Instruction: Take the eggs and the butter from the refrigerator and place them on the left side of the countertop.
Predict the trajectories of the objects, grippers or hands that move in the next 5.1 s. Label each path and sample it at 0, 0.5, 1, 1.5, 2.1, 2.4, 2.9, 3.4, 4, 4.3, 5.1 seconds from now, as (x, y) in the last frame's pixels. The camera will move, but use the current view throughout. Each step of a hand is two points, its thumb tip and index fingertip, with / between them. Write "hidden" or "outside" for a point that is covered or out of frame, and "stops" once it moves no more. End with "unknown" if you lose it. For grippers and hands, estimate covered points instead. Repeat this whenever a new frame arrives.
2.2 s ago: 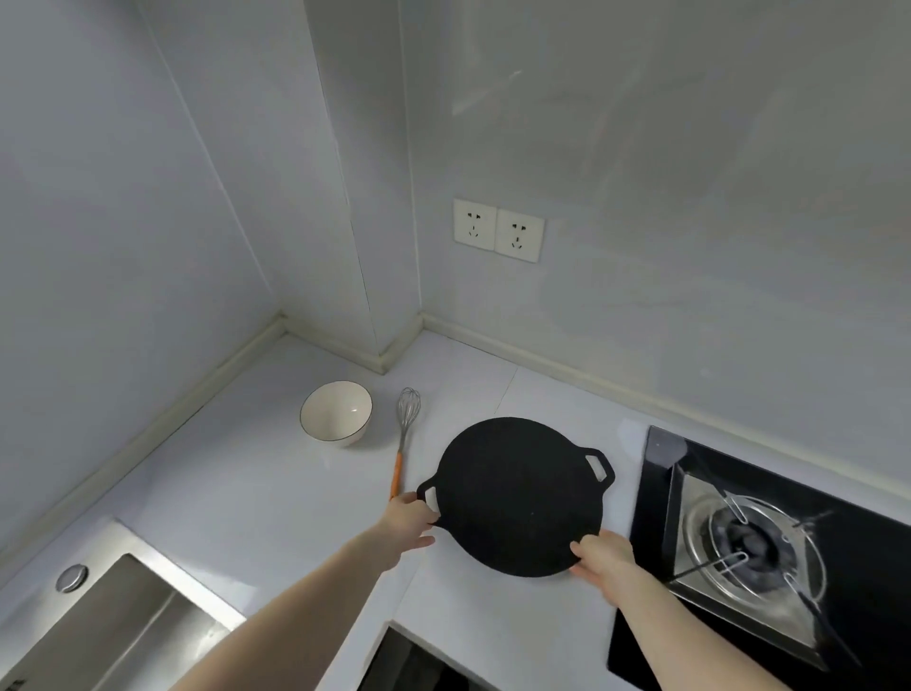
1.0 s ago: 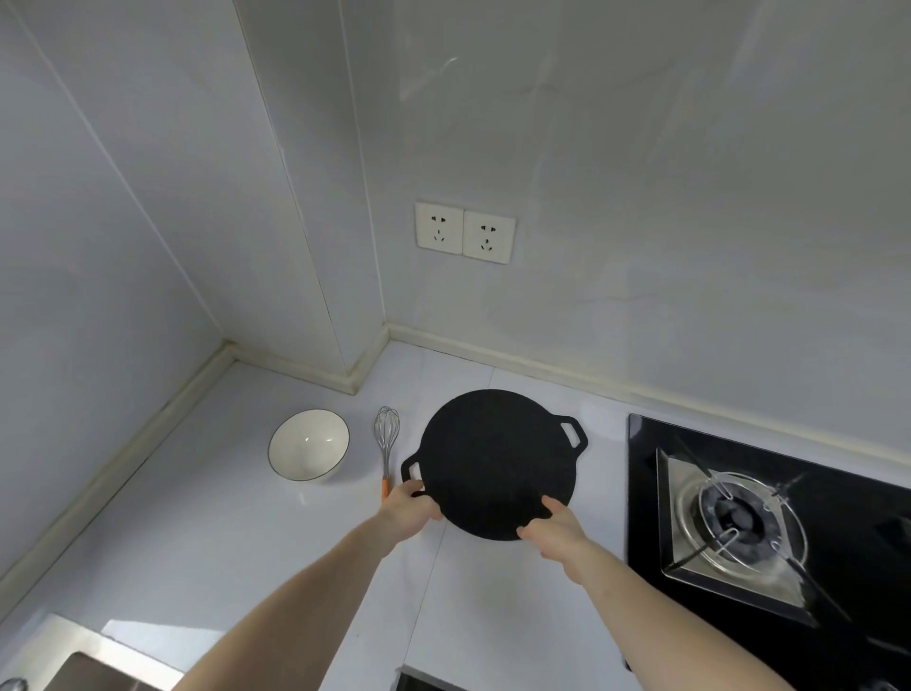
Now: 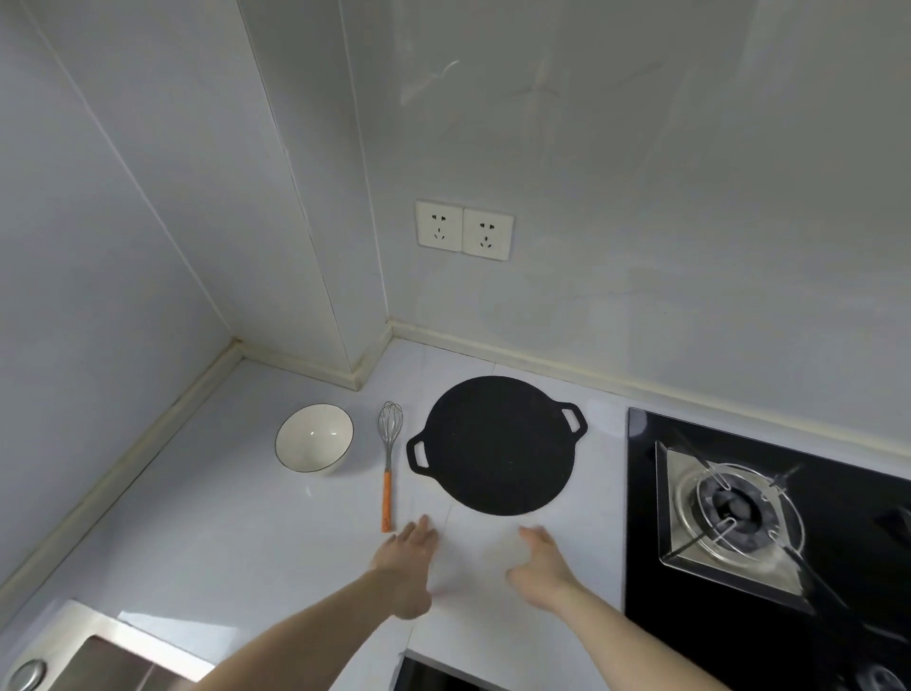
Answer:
left hand: (410, 583)/(431, 523) (458, 638)/(475, 589) outside/(806, 683) unknown
right hand: (518, 575)/(525, 526) (551, 623)/(545, 575) outside unknown

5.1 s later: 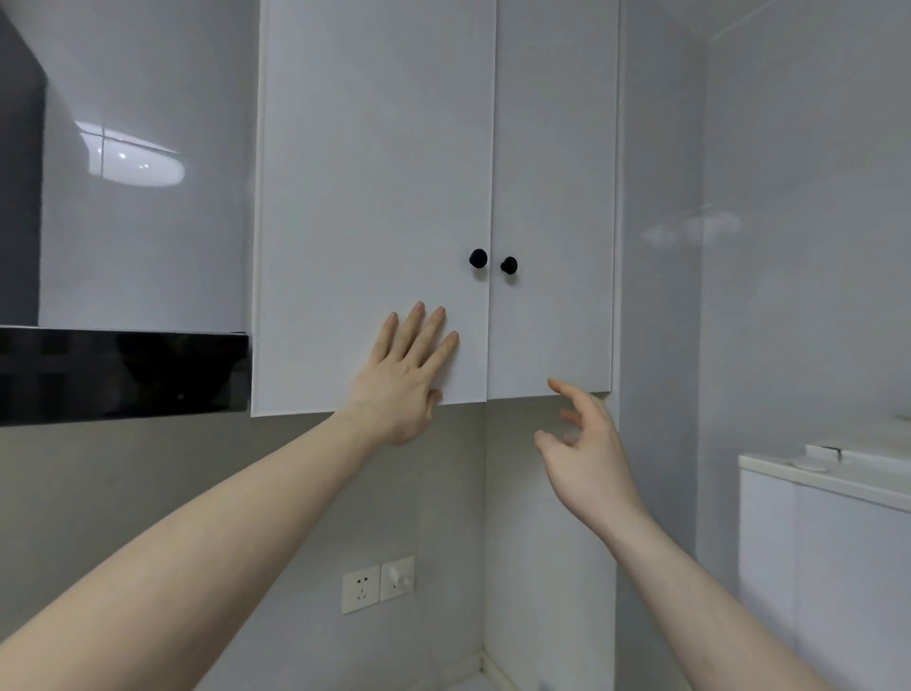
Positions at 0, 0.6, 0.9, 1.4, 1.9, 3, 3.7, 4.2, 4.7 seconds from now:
white cabinet door with black knob: (374, 192) (401, 352) (401, 352) (401, 352) (401, 352) (401, 352) (401, 352) (401, 352) hidden
left hand: (439, 381)/(449, 323) (462, 460)/(480, 404) (556, 648)/(573, 581) outside outside unknown
right hand: (546, 432)/(548, 378) (567, 573)/(557, 509) outside outside unknown

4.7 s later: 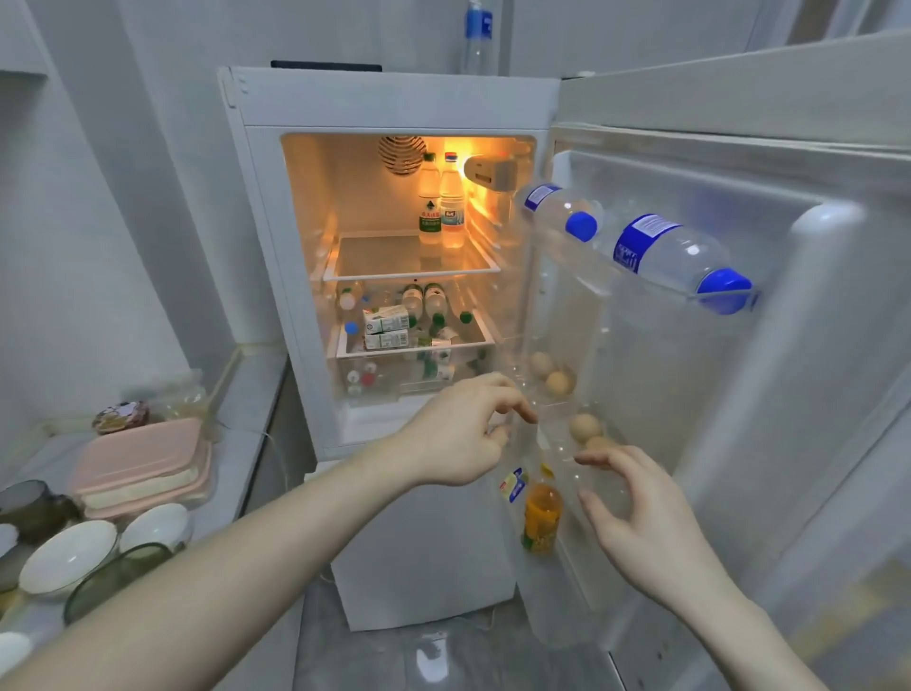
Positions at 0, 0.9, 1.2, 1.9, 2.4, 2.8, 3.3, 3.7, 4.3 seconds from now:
light brown egg: (585, 426) (661, 413) (667, 406) (561, 383) (257, 499) (9, 684) outside hidden hidden
brown egg: (599, 447) (690, 428) (705, 424) (649, 400) (378, 456) (173, 557) outside outside hidden
left hand: (502, 424)/(533, 422) (655, 430)/(666, 405) (656, 420)/(666, 398) (547, 407)/(556, 376) (271, 527)/(266, 484) outside/(30, 655) outside unknown
right hand: (582, 498)/(572, 464) (665, 461)/(663, 422) (676, 456)/(670, 421) (626, 427)/(625, 405) (381, 482)/(367, 462) (192, 578)/(170, 562) outside outside unknown

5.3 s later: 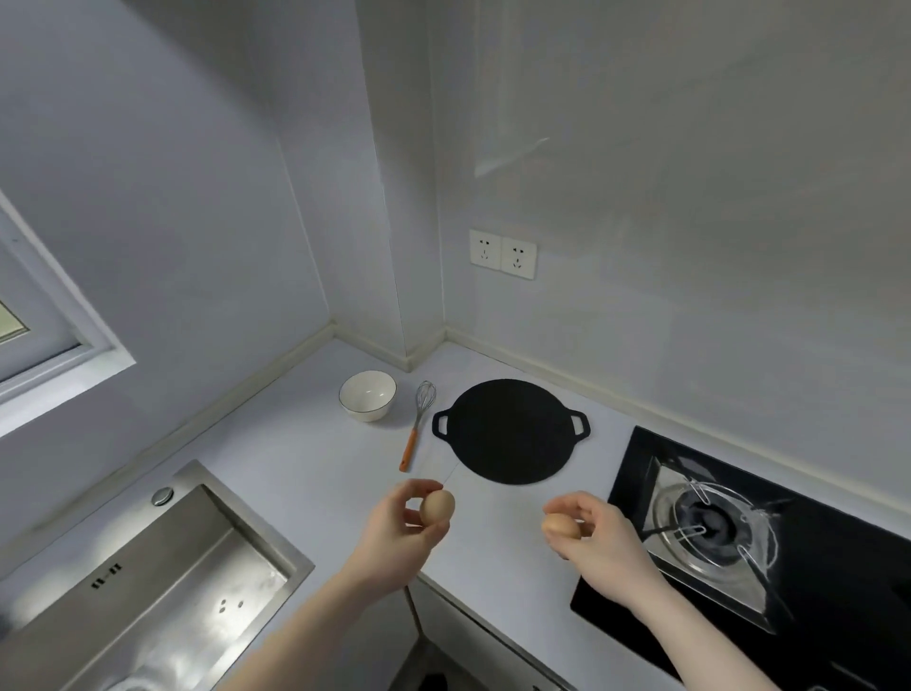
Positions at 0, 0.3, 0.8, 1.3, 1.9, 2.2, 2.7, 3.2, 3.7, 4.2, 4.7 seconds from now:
light brown egg: (437, 506) (423, 454) (375, 467) (373, 443) (380, 433) stops
brown egg: (561, 527) (538, 490) (442, 474) (404, 430) stops
left hand: (445, 523)/(444, 491) (425, 459)/(427, 447) (381, 470)/(372, 455) (376, 445)/(369, 434) (380, 436)/(372, 426) (380, 440)/(373, 428) (355, 458)/(357, 433) (412, 462)/(423, 432) (575, 680)/(613, 636) unknown
right hand: (550, 536)/(546, 515) (528, 490)/(522, 476) (437, 466)/(430, 460) (404, 426)/(391, 420) (399, 426)/(394, 417) (400, 421)/(397, 415) (413, 442)/(410, 422) (482, 490)/(488, 458) outside unknown

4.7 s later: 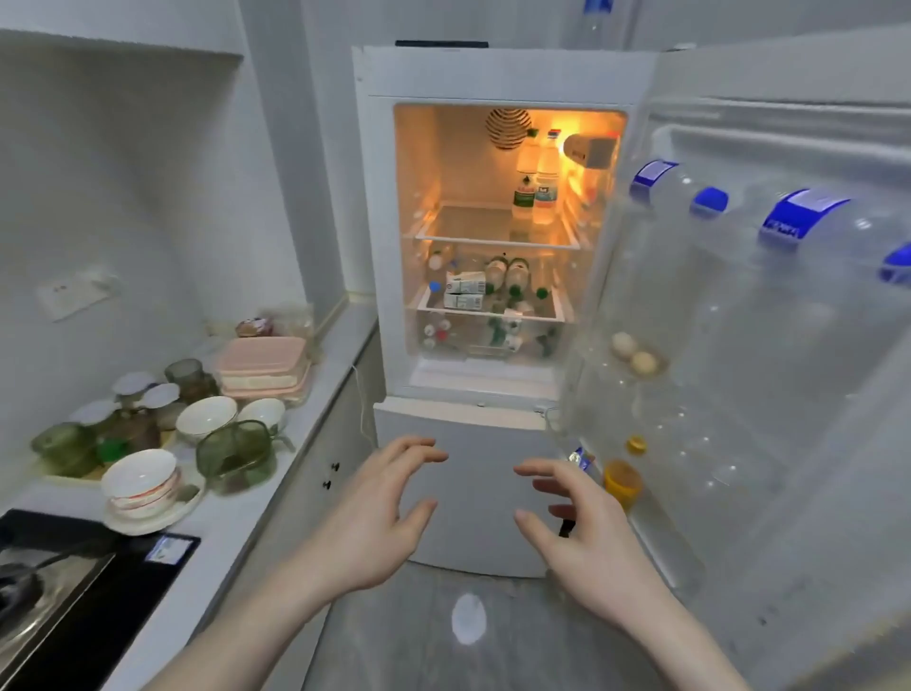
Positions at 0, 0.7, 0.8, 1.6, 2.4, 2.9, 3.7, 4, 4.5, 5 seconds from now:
pale cream egg: (623, 345) (631, 339) (636, 343) (573, 309) (483, 351) (390, 393) outside hidden hidden hidden
tan egg: (645, 363) (645, 363) (645, 363) hidden hidden (475, 368) outside outside hidden hidden
left hand: (431, 499)/(446, 459) (620, 342)/(628, 325) (628, 346)/(637, 329) (572, 319)/(579, 301) (484, 361)/(491, 339) (394, 405)/(392, 381) outside unknown
right hand: (519, 518)/(515, 477) (643, 366)/(646, 338) (646, 369)/(649, 342) (629, 350)/(617, 321) (625, 352)/(619, 344) (473, 372)/(464, 355) outside unknown

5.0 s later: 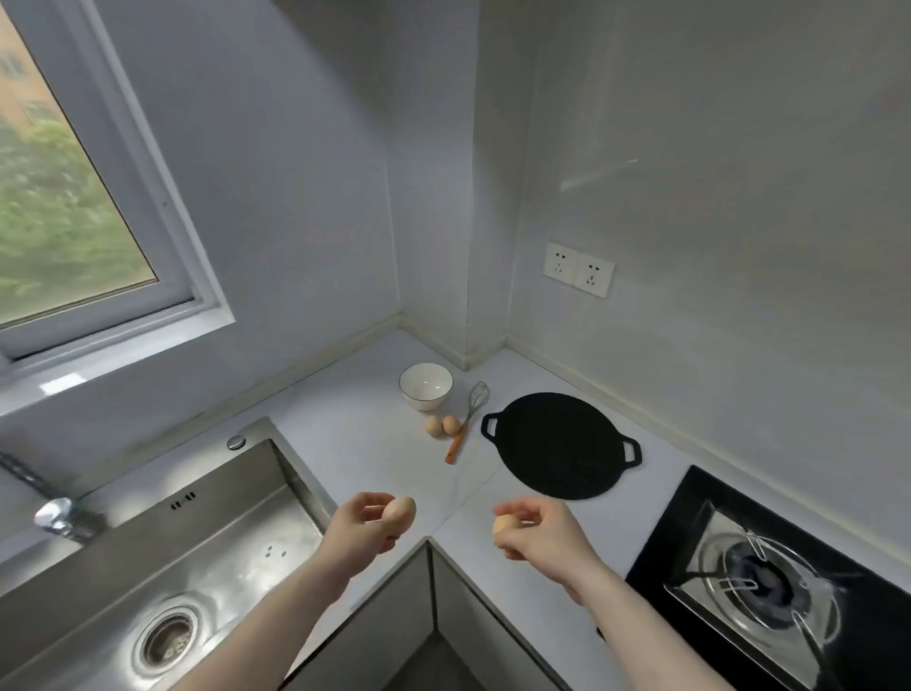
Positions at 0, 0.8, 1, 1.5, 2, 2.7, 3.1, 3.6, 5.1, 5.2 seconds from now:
pale cream egg: (399, 513) (391, 419) (394, 416) (389, 412) (394, 409) (395, 408) (397, 406) (397, 406) hidden hidden
tan egg: (505, 527) (433, 433) (429, 433) (411, 431) (411, 417) (412, 415) (414, 416) (414, 416) hidden hidden
left hand: (412, 508)/(396, 508) (397, 417)/(390, 421) (399, 416)/(392, 420) (393, 413)/(388, 418) (399, 410)/(391, 413) (394, 417)/(391, 415) (385, 424)/(387, 414) (393, 418)/(401, 398) unknown
right hand: (503, 544)/(495, 517) (432, 431)/(426, 427) (429, 431)/(423, 428) (417, 436)/(405, 426) (417, 428)/(405, 418) (419, 427)/(410, 422) (416, 434)/(413, 426) (446, 443)/(446, 420) unknown

